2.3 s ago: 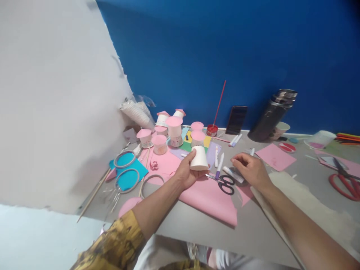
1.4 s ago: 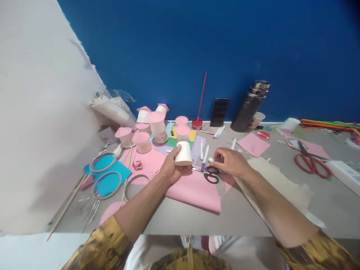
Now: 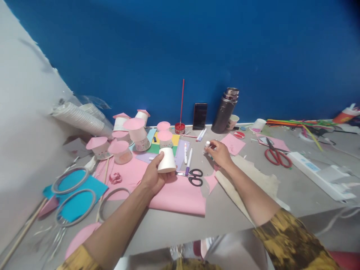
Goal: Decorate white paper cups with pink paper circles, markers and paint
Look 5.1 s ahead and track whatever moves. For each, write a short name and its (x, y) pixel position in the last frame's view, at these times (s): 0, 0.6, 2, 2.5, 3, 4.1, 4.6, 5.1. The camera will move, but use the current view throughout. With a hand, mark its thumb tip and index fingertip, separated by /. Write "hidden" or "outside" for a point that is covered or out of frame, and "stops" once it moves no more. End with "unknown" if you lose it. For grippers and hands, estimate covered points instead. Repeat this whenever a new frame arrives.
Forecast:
white marker with peach tip: (186, 153) (186, 153) (177, 152) (202, 148) (198, 160) (196, 164) (194, 166) (193, 166)
small white glue tube: (206, 147) (210, 144) (196, 149) stops
left hand: (164, 152)/(168, 154) (165, 152)/(168, 154) (155, 150)/(164, 151) (160, 154)/(169, 152) (166, 153)/(177, 155) (167, 154)/(175, 156) (169, 156)/(176, 157) (170, 156)/(176, 156)
right hand: (206, 148)/(206, 147) (208, 145)/(209, 144) (182, 151)/(183, 154) (199, 148)/(200, 147) (192, 161)/(193, 163) (190, 164)/(191, 166) (187, 168)/(188, 169) (186, 169)/(187, 169)

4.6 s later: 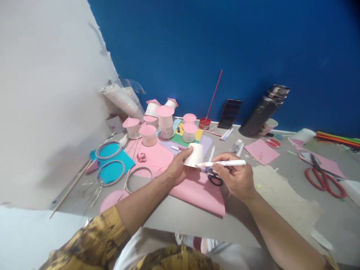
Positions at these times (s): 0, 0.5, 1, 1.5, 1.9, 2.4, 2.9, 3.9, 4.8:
white marker with peach tip: (221, 164) (220, 163) (222, 164) (223, 161) (221, 164) (220, 165) (224, 162) (227, 161) (229, 162)
right hand: (212, 164)/(213, 165) (211, 165)/(211, 165) (212, 163)/(212, 164) (214, 160)/(215, 160) (212, 164)/(213, 166) (211, 163)/(212, 165) (215, 160)/(215, 162) (217, 158)/(218, 160) (218, 159)/(218, 160)

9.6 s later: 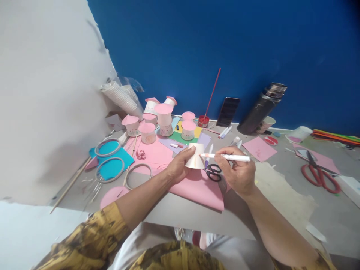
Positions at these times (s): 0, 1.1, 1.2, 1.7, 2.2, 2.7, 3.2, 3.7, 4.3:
white marker with peach tip: (226, 157) (228, 154) (234, 149) (226, 156) (221, 162) (224, 157) stops
left hand: (196, 147)/(201, 147) (191, 144)/(199, 146) (190, 142)/(200, 147) (190, 142)/(200, 146) (194, 144)/(198, 146) (190, 143)/(199, 147) (189, 143)/(199, 147) (191, 144)/(199, 146) (193, 145)/(199, 146)
right hand: (217, 155)/(217, 157) (221, 152)/(220, 156) (227, 146)/(226, 150) (218, 155)/(217, 156) (212, 161)/(211, 164) (216, 157)/(215, 161) stops

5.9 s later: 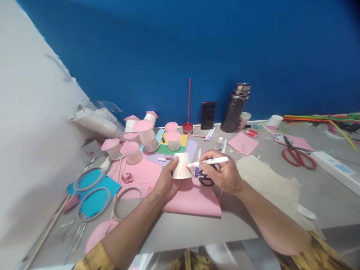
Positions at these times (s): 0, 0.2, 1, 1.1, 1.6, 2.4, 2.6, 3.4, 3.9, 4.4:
right hand: (201, 163)/(201, 165) (201, 166)/(200, 168) (203, 163)/(203, 165) (202, 165)/(202, 168) (203, 164)/(203, 168) (200, 168)/(200, 171) (199, 170)/(199, 173) (200, 168)/(201, 171) (201, 164)/(200, 168) (200, 164)/(200, 167)

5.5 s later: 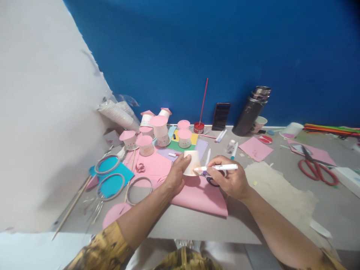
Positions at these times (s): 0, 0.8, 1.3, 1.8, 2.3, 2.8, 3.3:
white paper cup: (192, 164) (190, 158) (196, 157) (189, 149) stops
white marker with peach tip: (216, 168) (230, 147) (224, 144) (235, 136) (224, 149) (223, 161) (223, 161)
left hand: (192, 154)/(195, 154) (181, 149)/(193, 152) (200, 164)/(199, 152) (194, 157)/(190, 146) (191, 154)/(187, 145) (190, 154)/(187, 146) (187, 154)/(188, 151)
right hand: (209, 168)/(208, 171) (225, 145)/(225, 145) (223, 148)/(222, 144) (233, 140)/(232, 136) (225, 153)/(223, 150) (235, 146)/(235, 150) (243, 139)/(240, 134)

